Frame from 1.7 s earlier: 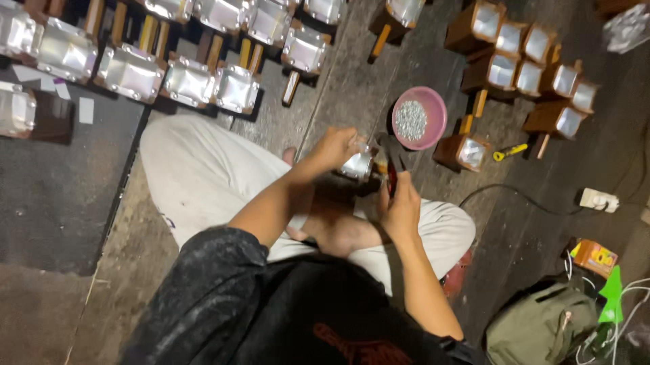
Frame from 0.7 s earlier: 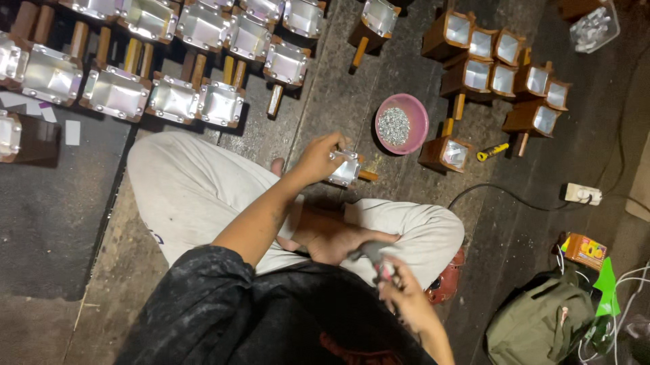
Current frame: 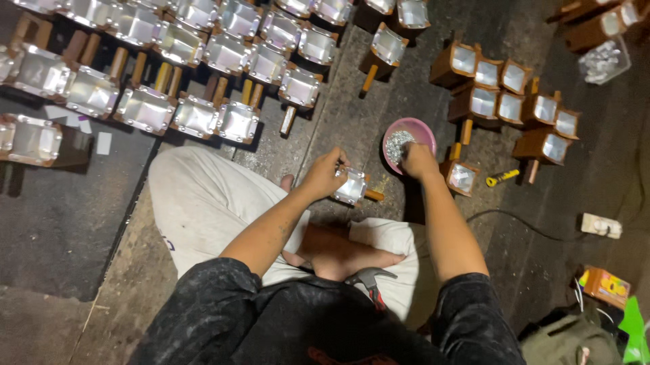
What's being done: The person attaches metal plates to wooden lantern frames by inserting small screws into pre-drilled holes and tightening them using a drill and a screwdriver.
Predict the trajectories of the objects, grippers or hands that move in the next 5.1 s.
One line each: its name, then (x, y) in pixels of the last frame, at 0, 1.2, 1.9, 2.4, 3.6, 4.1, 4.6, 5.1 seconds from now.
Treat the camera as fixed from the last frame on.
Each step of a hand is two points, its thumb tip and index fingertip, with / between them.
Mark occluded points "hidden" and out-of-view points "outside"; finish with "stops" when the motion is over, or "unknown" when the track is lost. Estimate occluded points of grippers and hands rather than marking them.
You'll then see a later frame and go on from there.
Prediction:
claw hammer with red and black handle: (373, 290) (373, 290) (373, 290) (373, 290) (373, 290) (373, 290) (379, 285) (378, 196)
small silver screw: hidden (367, 166) (352, 169) (353, 168) (351, 169) hidden hidden hidden
right hand: (404, 159)/(403, 151) (369, 173)/(372, 162) (352, 170)/(365, 159) (352, 169)/(365, 158) (352, 170)/(362, 159) (379, 205)/(392, 210) (391, 309)/(394, 300) (367, 206)/(382, 183)

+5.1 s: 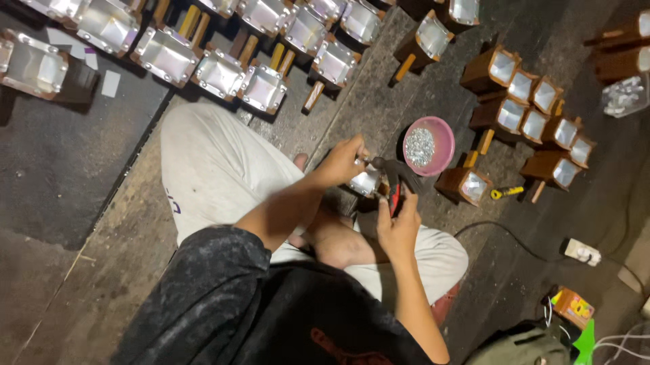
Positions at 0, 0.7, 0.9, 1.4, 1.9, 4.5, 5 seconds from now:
claw hammer with red and black handle: (395, 193) (391, 188) (393, 186) (392, 183) (395, 227) hidden hidden
wooden lantern frame with metal lining: (366, 180) (367, 180) (367, 179) (365, 178) (365, 176) (103, 110) (107, 85)
left hand: (365, 164)/(359, 153) (368, 165)/(362, 153) (368, 164)/(361, 153) (366, 165)/(359, 154) (362, 162)/(363, 155) (102, 119)/(99, 126) (134, 128)/(103, 123)
right hand: (384, 201)/(404, 180) (378, 197)/(383, 185) (383, 200)/(395, 179) (382, 195)/(394, 175) (388, 244)/(401, 215) unknown

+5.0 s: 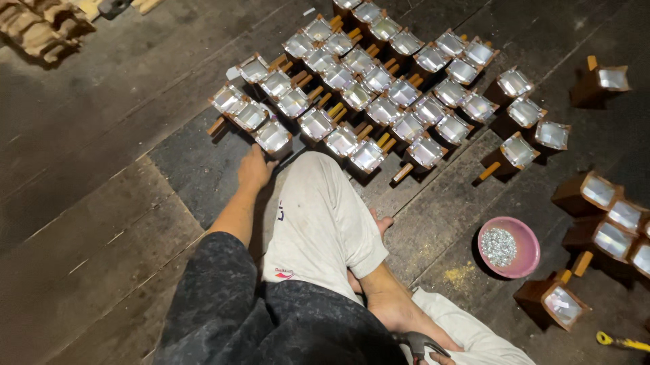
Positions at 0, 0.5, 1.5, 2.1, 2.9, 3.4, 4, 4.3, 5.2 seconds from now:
wooden lantern frame with metal lining: (587, 193) (587, 193) (587, 193) (587, 193) (496, 221) (428, 248) (426, 257) stops
left hand: (276, 163)/(261, 156) (279, 155)/(262, 148) (592, 248)/(602, 230) (582, 173)/(589, 146) (502, 245)/(526, 210) (446, 257)/(440, 236) (424, 248)/(434, 239) (425, 252)/(435, 244) (422, 248)/(434, 241)

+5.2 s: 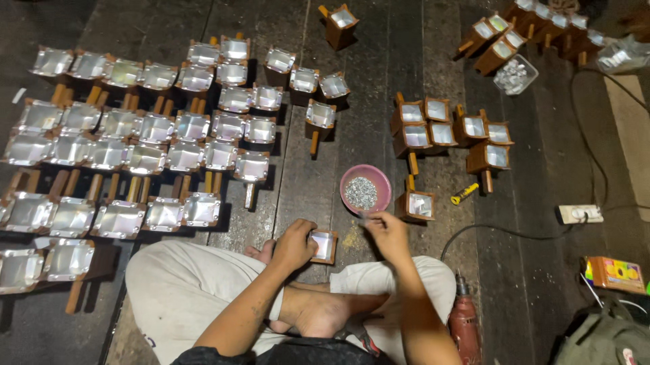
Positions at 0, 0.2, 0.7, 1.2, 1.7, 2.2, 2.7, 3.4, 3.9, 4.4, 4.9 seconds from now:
red electric drill: (465, 330) (465, 330) (465, 330) (465, 330) (465, 330) (465, 330) (465, 330) (465, 330) (465, 330) (469, 332) (516, 324)
small metal strip: (364, 216) (350, 227) (331, 230) stops
left hand: (311, 242)/(316, 228) (316, 242)/(319, 227) (323, 234)/(324, 228) (317, 233)/(318, 228) (317, 235)/(325, 225) (318, 236)/(324, 226) (320, 239)/(326, 224) (326, 235)/(331, 222) stops
right hand: (367, 225)/(368, 216) (350, 237)/(351, 228) (337, 235)/(338, 225) (331, 236)/(331, 231) (332, 237)/(331, 230) (332, 238)/(331, 232) (332, 239)/(332, 231) (332, 234)/(331, 232) (458, 290)/(472, 290) (469, 345)/(463, 345) (516, 345)/(530, 330)

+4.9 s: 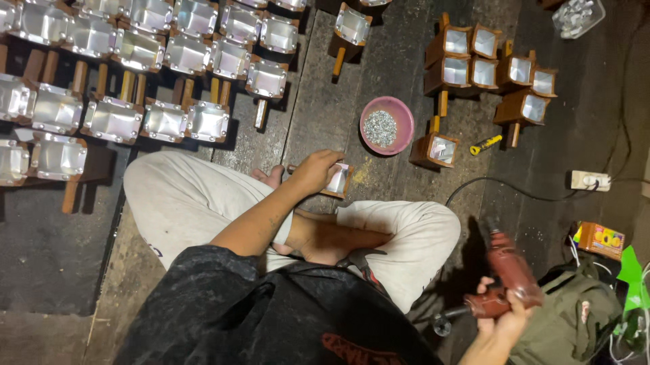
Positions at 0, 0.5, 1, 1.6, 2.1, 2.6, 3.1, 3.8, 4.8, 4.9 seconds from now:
red electric drill: (510, 274) (438, 191) (303, 145) (305, 138) (297, 138) (272, 130) (268, 124) (255, 125) (244, 128) (240, 127)
right hand: (506, 292)/(519, 281) (493, 245)/(530, 210) (425, 204)/(442, 161) (424, 204)/(440, 162) (423, 204)/(438, 161) (416, 198)/(427, 154) (414, 201)/(422, 150) (409, 198)/(419, 152) (404, 197)/(417, 153) (402, 196)/(415, 152)

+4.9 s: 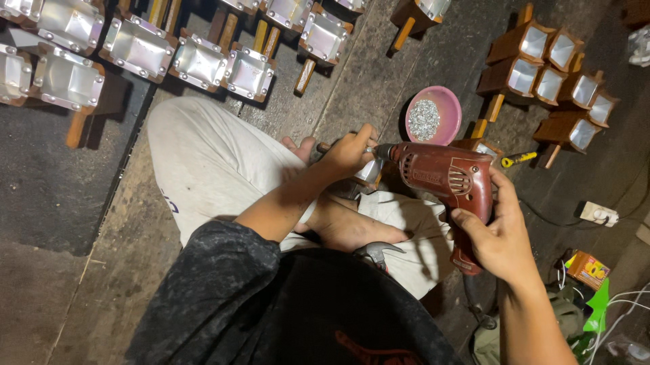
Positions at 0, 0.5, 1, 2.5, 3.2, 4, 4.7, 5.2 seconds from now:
red electric drill: (447, 176) (445, 176) (444, 174) (440, 175) (435, 172) (534, 243) (444, 277) hidden
right hand: (457, 212)/(483, 168) (457, 211)/(481, 166) (456, 211)/(478, 163) (451, 208)/(474, 161) (448, 208)/(469, 162) (536, 281)/(559, 253) (443, 285)/(434, 278) (457, 144)/(462, 133)

